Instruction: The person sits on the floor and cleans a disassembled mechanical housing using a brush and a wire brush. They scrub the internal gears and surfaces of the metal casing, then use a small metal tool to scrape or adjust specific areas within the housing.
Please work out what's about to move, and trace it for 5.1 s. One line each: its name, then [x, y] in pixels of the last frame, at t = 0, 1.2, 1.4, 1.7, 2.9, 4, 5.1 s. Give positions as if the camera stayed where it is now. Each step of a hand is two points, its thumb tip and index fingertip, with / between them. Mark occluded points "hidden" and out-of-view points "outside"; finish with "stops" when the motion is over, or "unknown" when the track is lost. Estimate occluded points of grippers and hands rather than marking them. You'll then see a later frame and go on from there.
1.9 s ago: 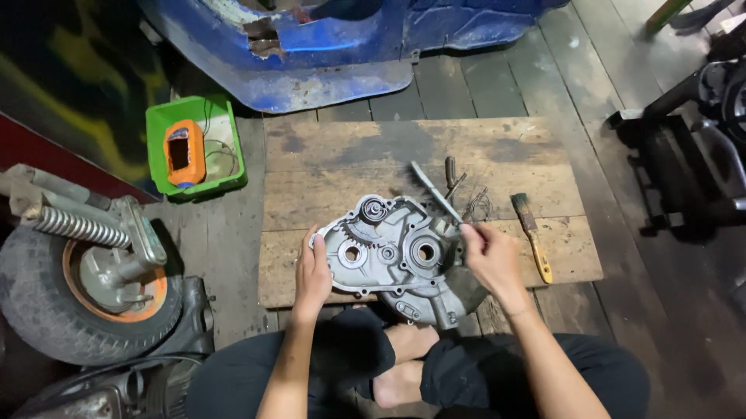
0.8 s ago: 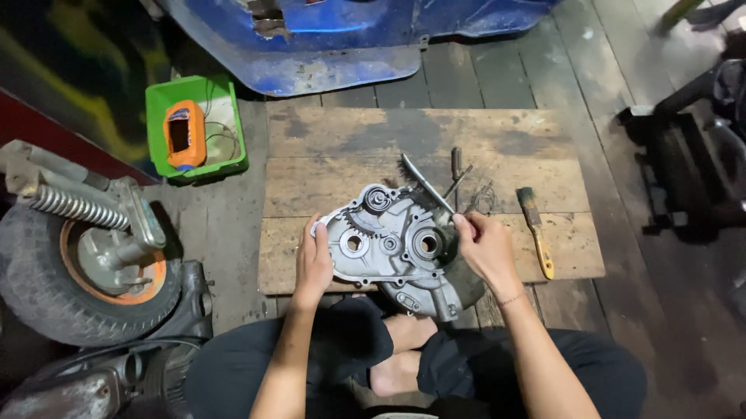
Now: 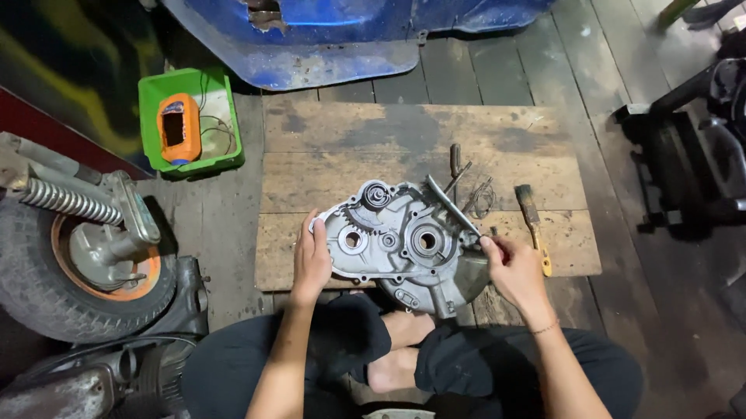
wire brush with red handle: [469, 225] [456, 214] [447, 199] [473, 221] [457, 210] [453, 212] [478, 208]
right hand: [485, 243]/[484, 247] [469, 232]/[469, 243] [459, 218]/[459, 231] [488, 238]/[486, 247] [467, 227]/[467, 244] [460, 224]/[458, 233] [488, 222]/[485, 240]

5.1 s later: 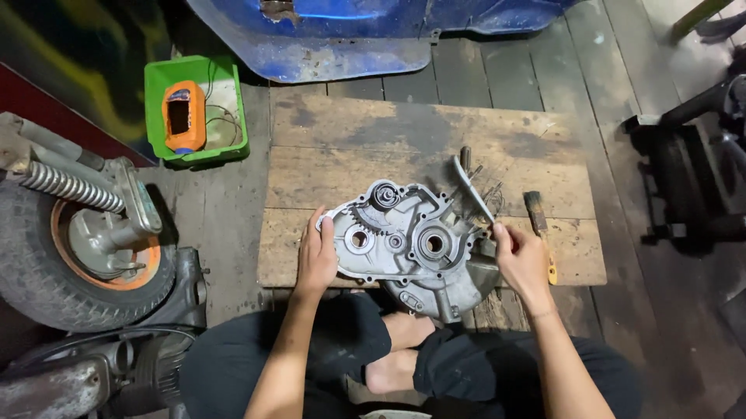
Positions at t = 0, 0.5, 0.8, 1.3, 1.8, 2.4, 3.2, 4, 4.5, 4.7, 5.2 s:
wire brush with red handle: [486, 212] [488, 216] [505, 205] [535, 223] stops
thin metal scraper blade: hidden hidden hidden [505, 256] [502, 255] [470, 194] [465, 198] stops
right hand: [495, 227]/[490, 244] [501, 236]/[496, 251] [506, 219]/[502, 231] [530, 249]/[547, 241] [505, 269]/[511, 266] [471, 198]/[476, 194] [467, 192]/[471, 196] [469, 193]/[473, 198] [466, 189]/[470, 196] [472, 192]/[477, 200] [467, 192]/[471, 198]

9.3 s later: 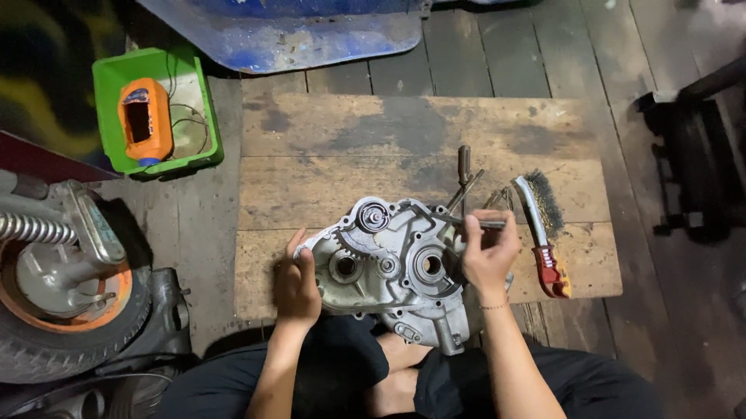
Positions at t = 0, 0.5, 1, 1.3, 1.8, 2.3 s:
thin metal scraper blade: [470, 221] [469, 205] [461, 214] [464, 210] [459, 228] hidden
right hand: [472, 212]/[476, 215] [457, 206]/[468, 209] [460, 214]/[468, 218] [453, 208]/[459, 210] [452, 230]/[455, 230] [462, 234]/[460, 231]

